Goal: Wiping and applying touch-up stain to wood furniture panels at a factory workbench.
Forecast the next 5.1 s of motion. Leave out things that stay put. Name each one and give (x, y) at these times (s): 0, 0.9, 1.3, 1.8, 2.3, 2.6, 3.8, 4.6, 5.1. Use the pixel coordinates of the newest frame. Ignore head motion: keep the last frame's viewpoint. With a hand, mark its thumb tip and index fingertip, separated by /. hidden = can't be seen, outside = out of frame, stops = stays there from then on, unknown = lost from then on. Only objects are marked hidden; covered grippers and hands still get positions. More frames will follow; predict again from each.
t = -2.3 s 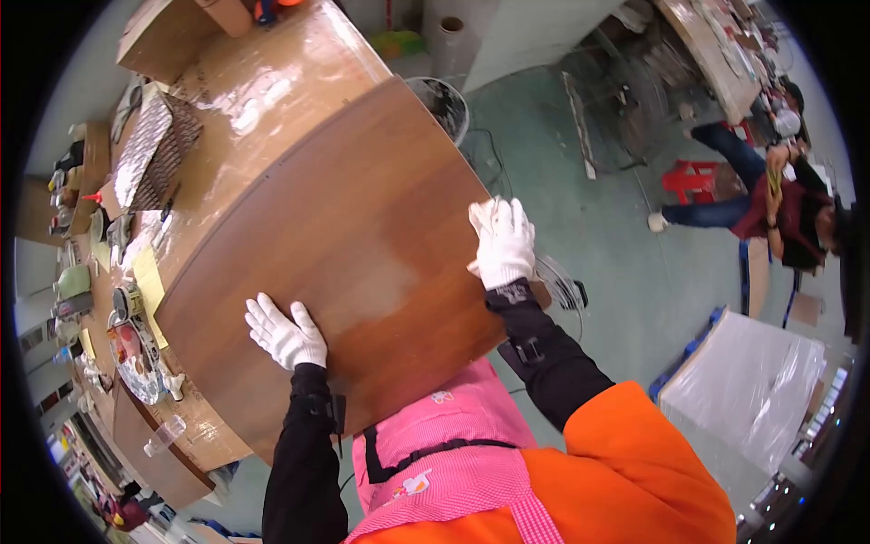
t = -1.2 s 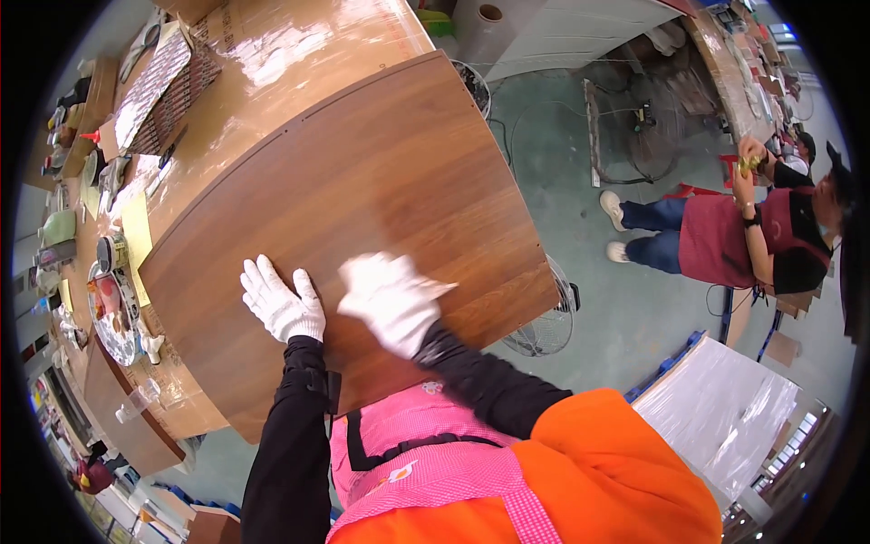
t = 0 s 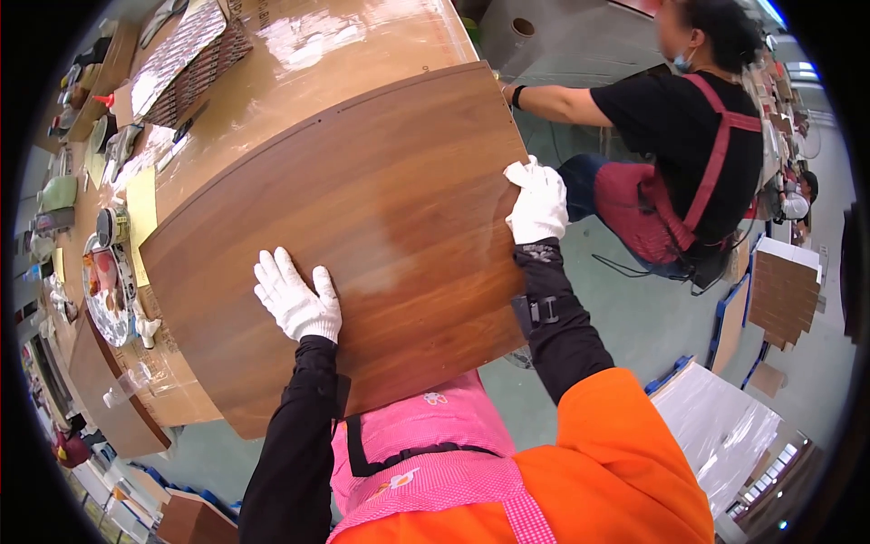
white wiping rag: (521, 174) (452, 206) (500, 192) (522, 168) (523, 187) (520, 187) (522, 183) (523, 178) (521, 185)
right hand: (518, 179)/(521, 178) (459, 205)/(462, 196) (495, 202)/(507, 179) (513, 212)/(528, 171) (519, 199)/(530, 171) (518, 212)/(525, 179) (527, 200)/(527, 177) stops

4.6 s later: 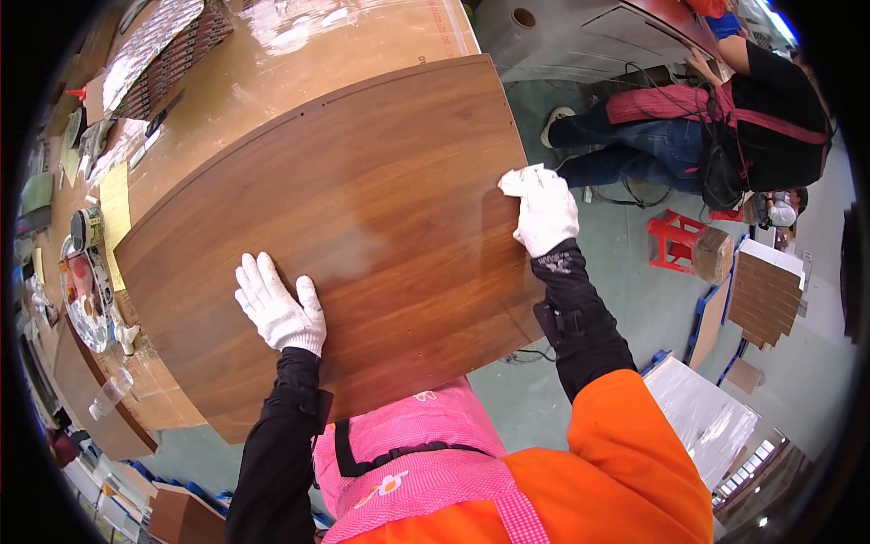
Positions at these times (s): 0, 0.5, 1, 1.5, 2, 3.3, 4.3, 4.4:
white wiping rag: (517, 181) (515, 189) (516, 182) (512, 189) (515, 185) (507, 205) (508, 184) (509, 179)
right hand: (519, 207)/(517, 181) (520, 208)/(516, 182) (518, 209)/(518, 179) (519, 208)/(516, 186) (522, 203)/(521, 179) (505, 241)/(509, 200) (509, 209)/(510, 186) (509, 210)/(510, 185)

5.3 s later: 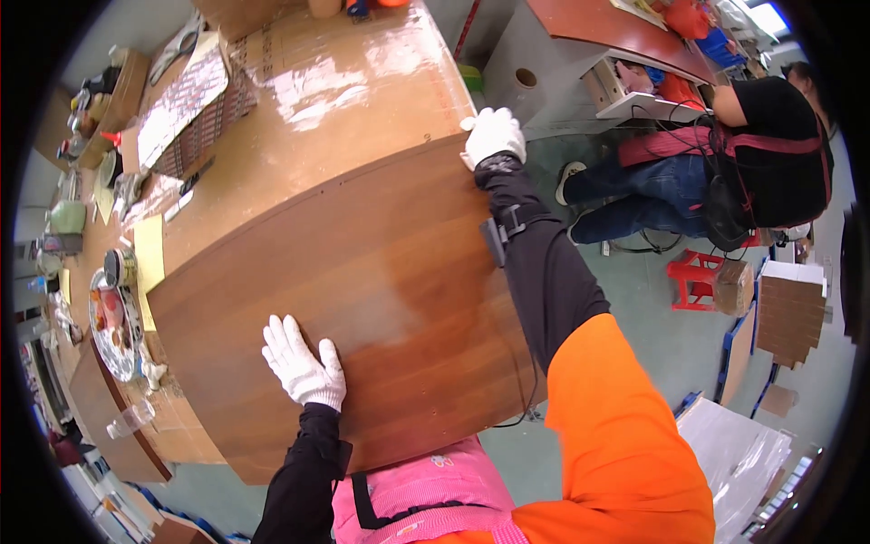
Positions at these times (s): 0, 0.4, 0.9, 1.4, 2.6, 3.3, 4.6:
white wiping rag: (473, 122) (528, 259) (596, 380) (389, 418) (478, 341) (557, 319) (466, 406)
clear plastic bottle with white cap: (130, 419) (130, 419) (130, 419) (130, 419) (126, 431) (425, 488) (392, 481)
left hand: (323, 340)/(286, 315) (314, 329)/(282, 306) (306, 323)/(273, 303) (334, 326)/(299, 301) (121, 411)/(127, 414) (415, 471)/(399, 441) (368, 443)/(347, 401)
right hand: (470, 146)/(474, 127) (521, 295)/(535, 262) (609, 371)/(598, 365) (396, 432)/(398, 426) (461, 363)/(470, 345) (556, 328)/(565, 313) (472, 411)/(476, 409)

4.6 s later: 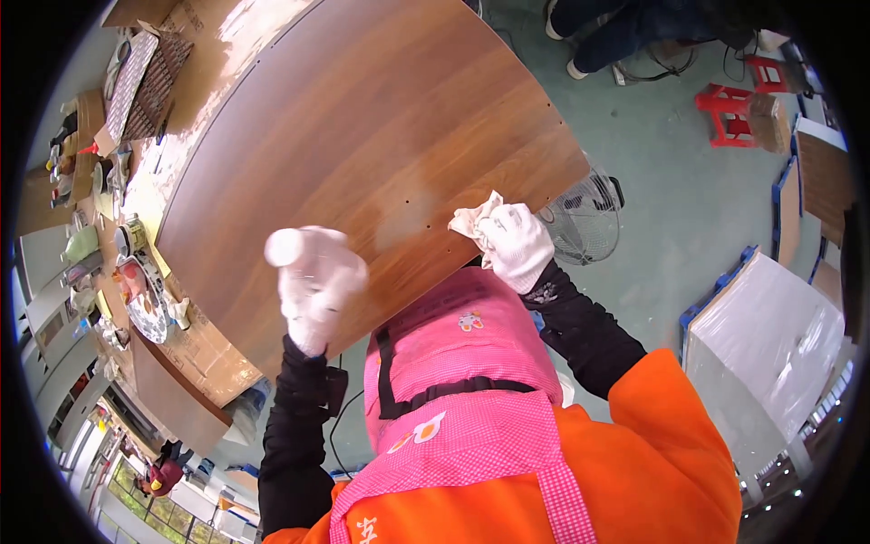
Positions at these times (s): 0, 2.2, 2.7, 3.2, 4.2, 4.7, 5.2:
white wiping rag: (474, 222) (332, 102) (353, 48) (362, 50) (366, 60) (320, 152) (310, 13)
clear plastic bottle with white cap: (307, 264) (195, 247) (194, 242) (193, 248) (192, 239) (182, 243) (165, 260)
left hand: (348, 273)/(319, 231) (271, 221)/(242, 219) (279, 218)/(251, 214) (285, 221)/(251, 215) (280, 219)/(250, 216) (279, 212)/(253, 208) (285, 209)/(259, 207)
right hand: (484, 229)/(485, 222) (342, 112)/(327, 107) (367, 61)/(361, 52) (384, 56)/(384, 42) (355, 94)/(349, 72) (340, 161)/(334, 140) (319, 32)/(313, 10)

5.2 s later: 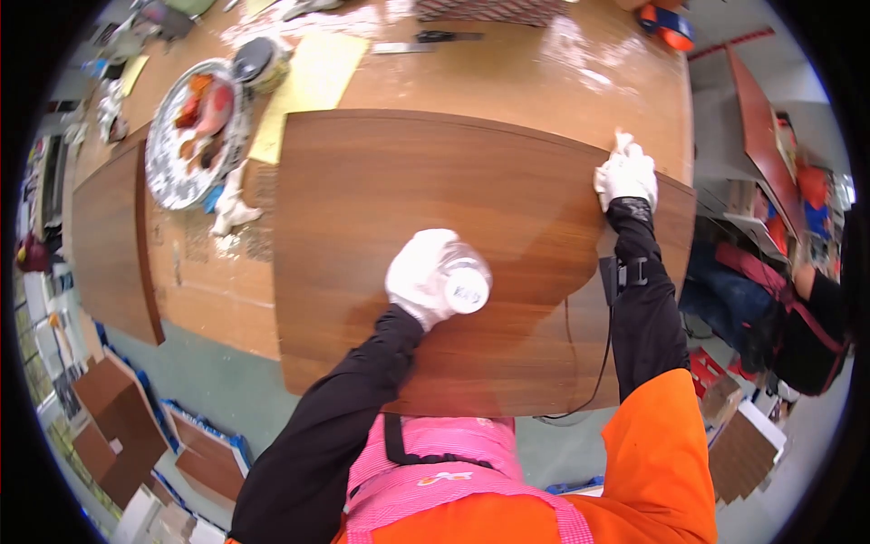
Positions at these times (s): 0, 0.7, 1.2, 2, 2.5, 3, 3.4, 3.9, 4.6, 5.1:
white wiping rag: (620, 146) (327, 73) (278, 297) (310, 398) (312, 164) (380, 69) (341, 209) (365, 86) (356, 317) (367, 304)
clear plastic bottle with white cap: (458, 276) (182, 326) (182, 287) (202, 280) (191, 282) (190, 283) (199, 280) (203, 271) (199, 275) (195, 274)
left hand: (483, 275)/(455, 241) (234, 291)/(218, 285) (215, 274)/(212, 264) (236, 258)/(220, 249) (240, 264)/(220, 253) (225, 254)/(234, 244) (255, 254)/(232, 246) (261, 249)/(234, 238) (253, 250)/(231, 242) (243, 252)/(216, 251)
right hand: (609, 165)/(621, 144) (328, 125)/(332, 97) (297, 318)/(286, 302) (333, 403)/(318, 395) (325, 170)/(327, 160) (361, 75)/(365, 59) (353, 192)/(344, 187) (365, 90)/(374, 81) (366, 311)/(347, 319) (382, 301)/(368, 303)

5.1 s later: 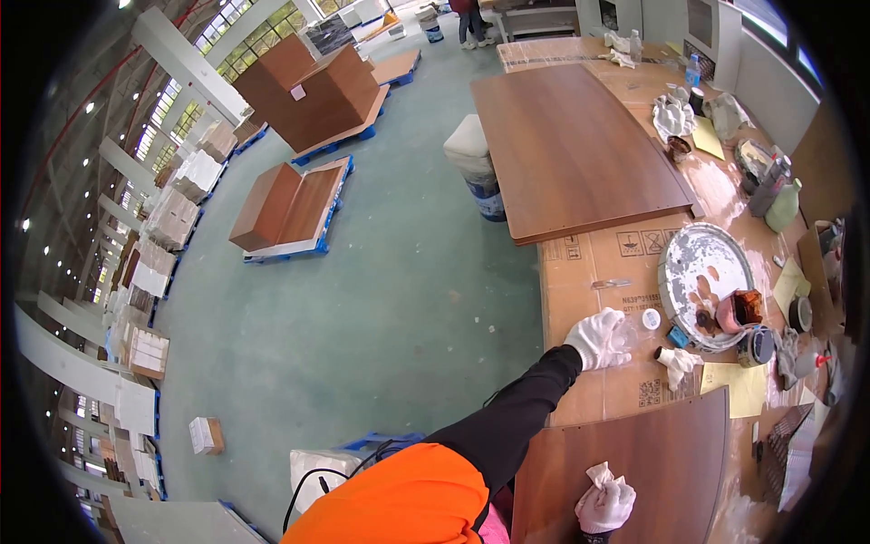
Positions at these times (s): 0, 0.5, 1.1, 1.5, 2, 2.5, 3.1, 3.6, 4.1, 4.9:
white wiping rag: (601, 481) (602, 475) (621, 480) (591, 486) (583, 474) (572, 435) (552, 432) (541, 435) (537, 434) (573, 494)
right hand: (602, 491)/(607, 485) (614, 483)/(619, 485) (632, 492)/(642, 489) (604, 489)/(611, 486) (595, 479)/(602, 479) (590, 445)/(593, 441) (570, 439)/(569, 436) (555, 444)/(558, 441) (552, 442)/(557, 442) (580, 505)/(590, 503)

